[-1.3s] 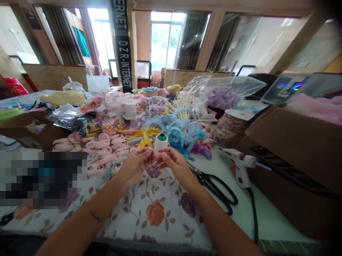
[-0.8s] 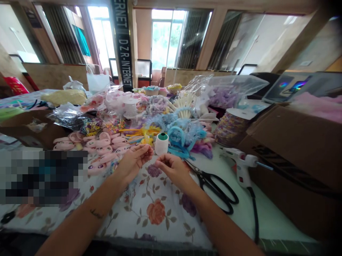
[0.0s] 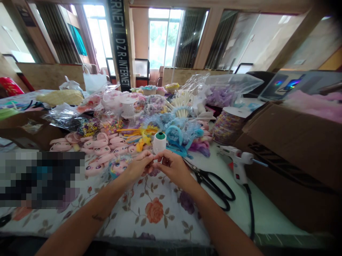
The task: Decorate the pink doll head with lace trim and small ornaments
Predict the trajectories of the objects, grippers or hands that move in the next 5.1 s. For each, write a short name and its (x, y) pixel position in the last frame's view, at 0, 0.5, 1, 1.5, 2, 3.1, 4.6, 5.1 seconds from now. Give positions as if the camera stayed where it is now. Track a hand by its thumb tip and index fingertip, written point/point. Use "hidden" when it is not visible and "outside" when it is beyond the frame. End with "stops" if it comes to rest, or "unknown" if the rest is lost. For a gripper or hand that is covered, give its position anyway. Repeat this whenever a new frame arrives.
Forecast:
left hand: (157, 154)/(152, 161) (159, 157)/(152, 161) (160, 158)/(153, 165) (158, 158)/(157, 167) (157, 162)/(157, 166) (160, 154)/(156, 159) (162, 159)/(157, 164) (160, 156)/(154, 161)
right hand: (153, 164)/(154, 161) (159, 159)/(159, 161) (159, 158)/(156, 149) (158, 158)/(159, 162) (158, 159)/(158, 164) (163, 152)/(163, 156) (163, 151)/(168, 153) (162, 154)/(164, 153)

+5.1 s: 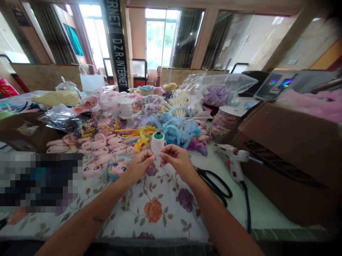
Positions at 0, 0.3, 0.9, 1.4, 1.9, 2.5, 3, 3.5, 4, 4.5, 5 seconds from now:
sewing needle with white thread: (157, 156) (157, 157) (156, 156) (157, 156) (158, 156) (156, 158) (157, 159) (157, 158) (154, 153) (148, 152) (149, 154)
left hand: (158, 155)/(152, 160) (158, 157)/(154, 161) (156, 153)/(152, 160) (158, 155)/(154, 162) (158, 157)/(156, 163) (160, 159)/(156, 164) (158, 159)/(155, 164) (158, 160)/(161, 160) (151, 153)/(153, 155) (145, 146)/(145, 147) (146, 147)/(146, 149)
right hand: (160, 153)/(162, 153) (155, 157)/(160, 156) (159, 159)/(159, 149) (159, 155)/(161, 152) (159, 155)/(159, 158) (159, 157)/(158, 161) (157, 158)/(156, 159) (157, 156)/(160, 160) (158, 153)/(157, 150) (150, 160)/(149, 166) (153, 160)/(155, 164)

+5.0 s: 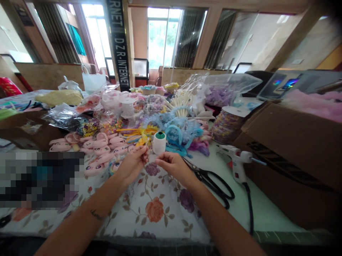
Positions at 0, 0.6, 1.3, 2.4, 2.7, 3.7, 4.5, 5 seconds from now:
sewing needle with white thread: (151, 154) (153, 157) (154, 158) (159, 156) (158, 155) (155, 155) (159, 155) (159, 155)
left hand: (148, 147)/(148, 149) (157, 153)/(153, 159) (156, 154)/(154, 161) (161, 158)/(156, 162) (159, 156)/(155, 159) (153, 151)/(152, 155) (159, 156)/(156, 161) (158, 155)/(153, 160)
right hand: (155, 160)/(157, 164) (155, 161)/(155, 163) (156, 160)/(155, 161) (161, 153)/(160, 156) (161, 153)/(160, 157) (159, 158)/(157, 160) (161, 154)/(162, 151) (160, 152)/(163, 153)

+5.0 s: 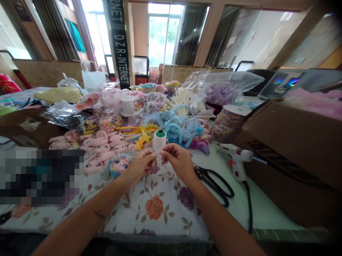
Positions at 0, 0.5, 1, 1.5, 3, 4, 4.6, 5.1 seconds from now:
sewing needle with white thread: (159, 153) (158, 154) (158, 155) (157, 152) (147, 151) (154, 153) (155, 153) (157, 154)
left hand: (158, 154)/(154, 158) (159, 153)/(153, 158) (161, 156)/(156, 159) (159, 153)/(156, 159) (142, 142)/(144, 140) (156, 151)/(154, 154) (157, 153)/(155, 157) (157, 156)/(156, 159)
right hand: (160, 150)/(163, 151) (159, 154)/(163, 145) (159, 154)/(160, 144) (159, 151)/(163, 143) (148, 167)/(148, 167) (156, 156)/(153, 156) (158, 154)/(155, 155) (159, 154)/(156, 155)

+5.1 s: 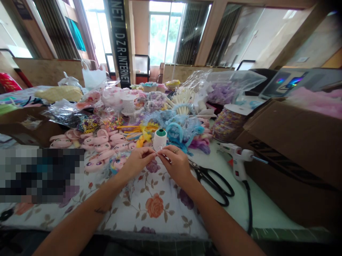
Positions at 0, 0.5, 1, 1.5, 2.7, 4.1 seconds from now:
sewing needle with white thread: (157, 153) (154, 156) (154, 161) (154, 162) (157, 160) (137, 141)
left hand: (158, 155)/(157, 158) (155, 158)/(154, 162) (155, 164)/(153, 170) (156, 165)/(155, 170) (155, 162)/(154, 161) (137, 139)/(133, 140)
right hand: (160, 153)/(157, 154) (158, 160)/(151, 154) (157, 165)/(154, 165) (157, 166)/(156, 166) (157, 160)/(159, 158) (155, 137)/(165, 123)

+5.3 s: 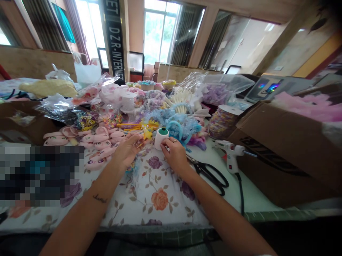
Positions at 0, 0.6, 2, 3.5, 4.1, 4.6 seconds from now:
sewing needle with white thread: (143, 136) (145, 137) (147, 140) (156, 144) stops
left hand: (143, 137)/(138, 137) (144, 137)/(140, 137) (146, 139)/(143, 140) (155, 151)/(150, 149) (157, 155)/(151, 153) (154, 151)/(149, 148)
right hand: (162, 144)/(161, 148) (162, 146)/(163, 148) (204, 188)/(194, 183) (170, 130)/(171, 128) (165, 131)/(168, 130) (168, 133)/(169, 131)

